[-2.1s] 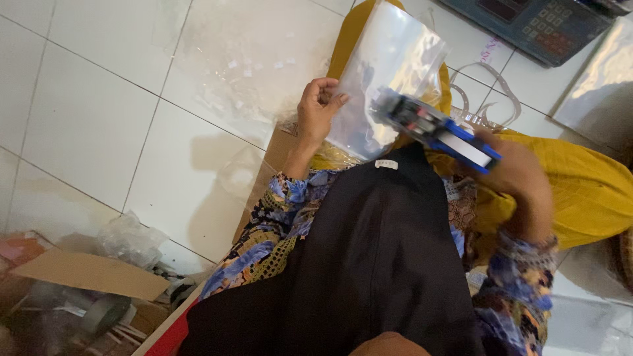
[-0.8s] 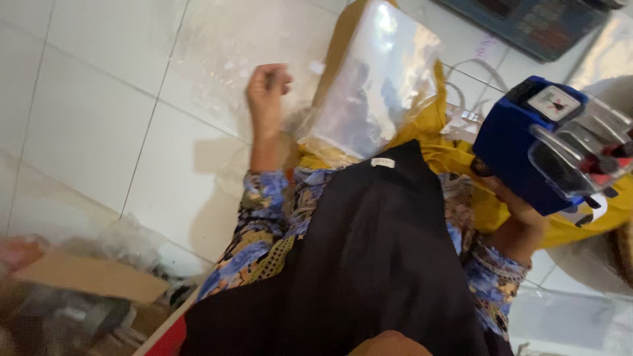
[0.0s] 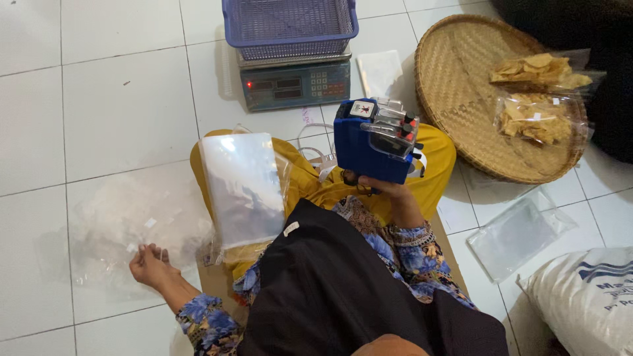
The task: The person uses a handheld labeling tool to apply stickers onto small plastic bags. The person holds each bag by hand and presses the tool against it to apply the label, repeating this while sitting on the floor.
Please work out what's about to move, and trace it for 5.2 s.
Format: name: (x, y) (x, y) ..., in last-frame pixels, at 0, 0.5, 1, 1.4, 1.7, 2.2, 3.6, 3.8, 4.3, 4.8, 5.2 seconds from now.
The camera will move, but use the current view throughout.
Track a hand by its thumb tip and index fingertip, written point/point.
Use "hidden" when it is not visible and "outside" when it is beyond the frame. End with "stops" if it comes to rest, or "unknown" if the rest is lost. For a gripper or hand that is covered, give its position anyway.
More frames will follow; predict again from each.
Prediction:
blue handheld label gun: (376, 140) (372, 137) (372, 139) (368, 137) (367, 136) (362, 134) (359, 136) (362, 137) stops
left hand: (140, 246)/(140, 249) (152, 242)/(151, 238) (152, 237)/(153, 234) (158, 237)/(151, 240) (161, 238)/(151, 242) (152, 239)/(155, 238) (153, 235)/(153, 233) (153, 236)/(153, 234) (154, 236)/(155, 233) (155, 237)/(152, 240) (155, 213)/(151, 210)

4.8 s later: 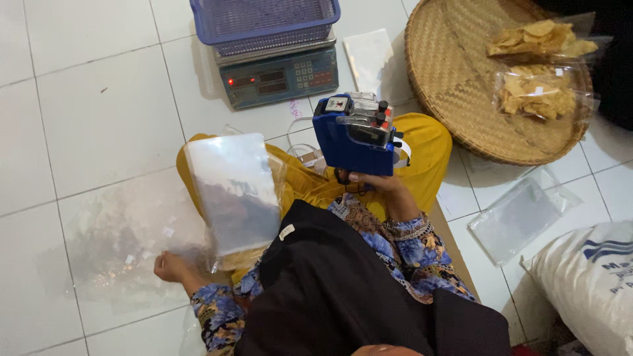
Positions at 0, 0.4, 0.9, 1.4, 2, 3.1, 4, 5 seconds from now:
blue handheld label gun: (355, 134) (360, 134) (372, 135) (361, 139) (360, 137) (360, 135) (355, 135) (355, 140)
left hand: (158, 249)/(156, 252) (156, 225)/(152, 223) (214, 189)/(198, 180) (218, 152)/(200, 134) (202, 166)/(178, 152) (191, 159)/(180, 151) (201, 156)/(190, 147) (206, 205)/(207, 200)

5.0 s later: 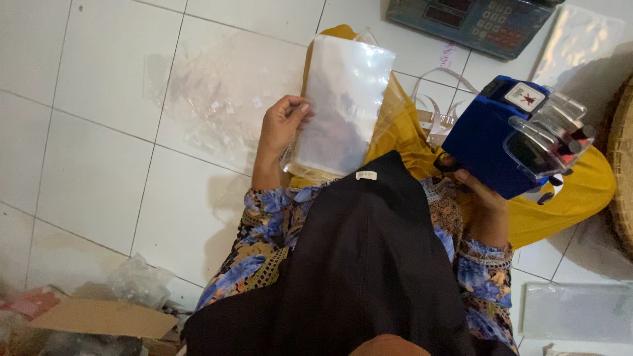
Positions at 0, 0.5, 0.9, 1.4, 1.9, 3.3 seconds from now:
blue handheld label gun: (512, 136) (501, 143) (491, 158) (389, 138) (455, 141) (440, 153)
small clear plastic bag: (343, 105) (342, 103) (342, 101) (342, 100) (342, 102) (242, 106)
left hand: (307, 104)/(310, 100) (311, 95)/(313, 93) (312, 97)/(315, 97) (314, 101)/(316, 98) (307, 100)/(308, 98) (324, 117)/(315, 114)
right hand: (457, 175)/(463, 152) (445, 178)/(454, 153) (445, 176)/(448, 149) (405, 167)/(405, 146) (474, 173)/(483, 149) (464, 180)/(467, 158)

